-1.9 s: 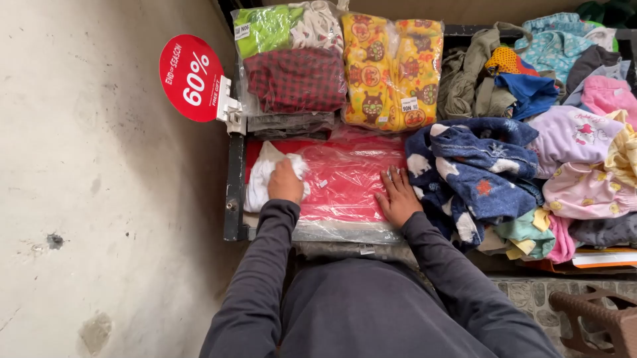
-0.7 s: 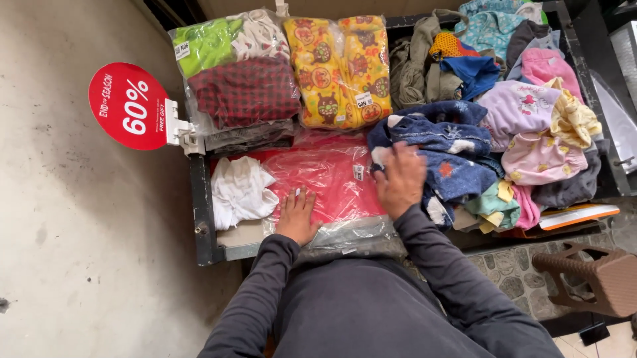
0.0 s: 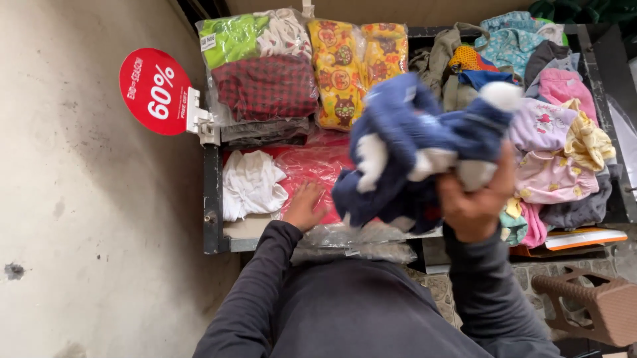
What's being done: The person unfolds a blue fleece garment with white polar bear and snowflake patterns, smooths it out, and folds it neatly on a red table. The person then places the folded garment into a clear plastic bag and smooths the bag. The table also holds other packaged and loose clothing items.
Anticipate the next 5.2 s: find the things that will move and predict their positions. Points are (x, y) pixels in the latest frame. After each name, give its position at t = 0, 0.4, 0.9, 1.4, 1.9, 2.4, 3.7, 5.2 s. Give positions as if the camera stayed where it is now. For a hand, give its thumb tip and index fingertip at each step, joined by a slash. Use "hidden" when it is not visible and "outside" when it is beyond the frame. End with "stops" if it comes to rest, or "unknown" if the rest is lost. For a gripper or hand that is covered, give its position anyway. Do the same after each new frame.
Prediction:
blue fleece garment with polar bears: (418, 154) (348, 187) (342, 183) (341, 178) (339, 177) (344, 177) (346, 177) (348, 174)
left hand: (328, 208)/(324, 183) (300, 156)/(296, 157) (301, 186)/(277, 163) (253, 171)/(239, 169) (304, 196)/(299, 198) (321, 188)/(314, 185) (330, 189)/(330, 184) (341, 192)/(342, 193)
right hand: (447, 164)/(482, 135) (386, 173)/(399, 156) (390, 219)/(399, 183) (361, 187)/(374, 173) (372, 159)/(372, 150) (344, 188)/(348, 180) (338, 190)/(339, 187) (364, 195)/(364, 177)

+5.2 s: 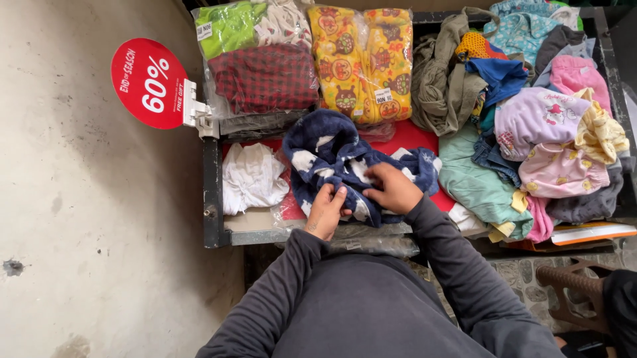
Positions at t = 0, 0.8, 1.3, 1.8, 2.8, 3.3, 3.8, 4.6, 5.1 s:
blue fleece garment with polar bears: (350, 169) (351, 169) (350, 169) (351, 169) (351, 169) (350, 168) (349, 168) (353, 167) (359, 159)
left hand: (342, 188)/(344, 189) (355, 193)/(349, 191) (349, 194)/(347, 192) (349, 201)/(348, 192) (354, 196)/(350, 193) (348, 187)/(339, 187) (376, 203)/(359, 195) (372, 158)/(362, 160) (384, 170)/(373, 154)
right hand: (366, 192)/(366, 173) (351, 208)/(359, 187) (360, 193)/(358, 193) (362, 191)/(354, 183) (357, 200)/(355, 188) (361, 189)/(365, 173) (372, 170)/(372, 162) (353, 230)/(350, 214) (356, 238)/(361, 227)

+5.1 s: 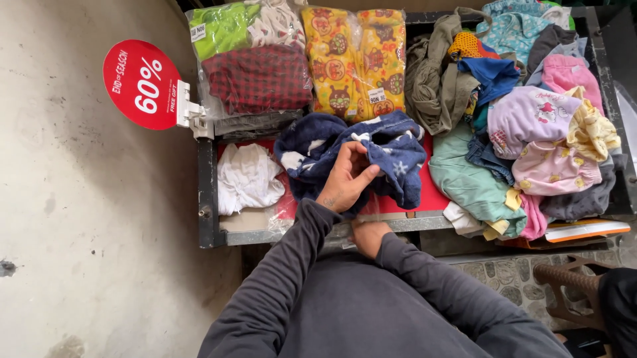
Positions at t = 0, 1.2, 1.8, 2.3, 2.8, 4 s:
blue fleece garment with polar bears: (353, 159) (342, 164) (338, 173) stops
left hand: (377, 169)/(365, 153) (346, 182)/(348, 181) (359, 186)/(351, 187) (340, 213)/(339, 201) (365, 213)/(352, 207) (357, 200)/(357, 198)
right hand: (351, 237)/(357, 226) (388, 216)/(386, 197) (367, 160)/(355, 130) (387, 187)/(387, 188) (371, 191)/(373, 181) (371, 198)/(369, 171)

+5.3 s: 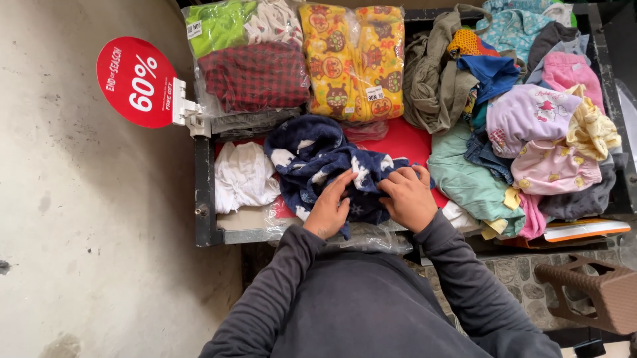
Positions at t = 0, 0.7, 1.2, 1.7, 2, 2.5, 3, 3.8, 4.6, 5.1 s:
blue fleece garment with polar bears: (336, 171) (337, 173) (339, 172) (339, 172) (338, 173) (338, 172) (342, 174) (340, 173) (345, 183) (336, 179)
left hand: (347, 200)/(357, 173) (357, 206)/(353, 204) (363, 210)/(358, 205) (360, 198)/(362, 196) (360, 201)/(362, 197) (357, 199)/(356, 196) (305, 160)/(305, 154) (271, 158)/(273, 155) (312, 156)/(281, 119) (272, 147)/(283, 138)
right hand: (382, 201)/(383, 190) (365, 206)/(378, 172) (370, 201)/(375, 201) (373, 205)/(378, 201) (369, 205)/(371, 199) (366, 203)/(371, 201) (400, 177)/(421, 163) (408, 165)/(399, 145) (343, 151)/(337, 134) (370, 187)/(379, 142)

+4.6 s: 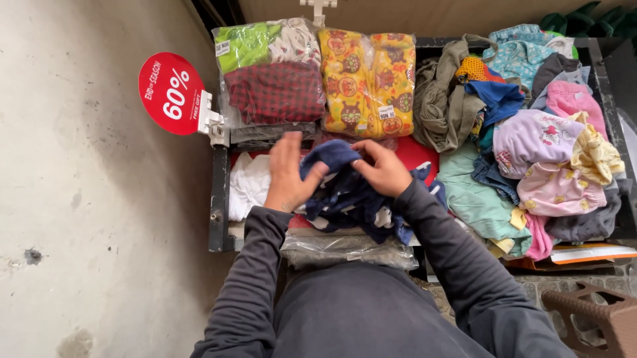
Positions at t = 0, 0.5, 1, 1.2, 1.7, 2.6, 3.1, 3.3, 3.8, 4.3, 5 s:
blue fleece garment with polar bears: (356, 194) (347, 191) (357, 199) (354, 191) (361, 197) (358, 136) (345, 172) (344, 178) (341, 186) (340, 190) (340, 194)
left hand: (327, 166)/(299, 131) (288, 157)/(298, 149) (316, 153)/(337, 152) (319, 165)/(317, 154) (341, 218)/(323, 176) (307, 157)/(300, 145) (321, 210)/(308, 177) (312, 214)/(315, 215) (340, 240)/(336, 203) (329, 248)/(335, 224) (328, 227)/(323, 192)
right hand: (355, 163)/(350, 147) (379, 199)/(389, 156) (385, 187)/(389, 171) (383, 184)/(381, 163) (387, 206)/(390, 185) (396, 173)/(407, 148) (373, 216)/(373, 202) (371, 230)/(372, 232) (392, 202)/(381, 188) (377, 225)/(374, 204) (358, 199)/(355, 158)

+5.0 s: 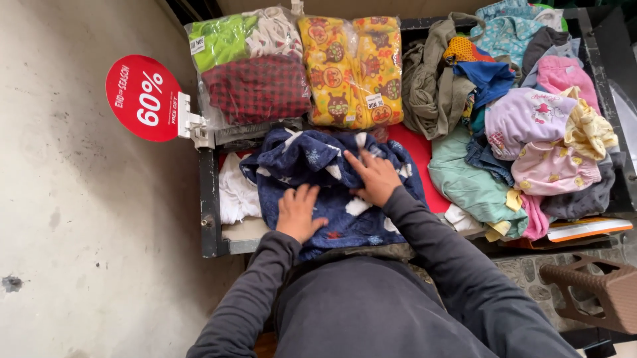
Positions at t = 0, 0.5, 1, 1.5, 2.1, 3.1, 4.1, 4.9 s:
blue fleece garment with polar bears: (333, 189) (333, 190) (338, 176) (342, 179) (343, 156) (330, 140) (326, 134) (322, 136)
left hand: (324, 223)/(317, 188) (296, 153)/(293, 135) (290, 103)/(278, 96) (278, 156)/(266, 150) (259, 83)/(256, 78) (289, 197)/(288, 194) (243, 197)/(231, 194) (243, 179)/(217, 176)
right hand: (353, 193)/(346, 151) (347, 154)/(360, 110) (384, 188)/(401, 171) (414, 149)/(412, 142) (463, 93)/(467, 101) (373, 220)/(369, 211) (403, 196)/(398, 195) (413, 185)/(410, 186)

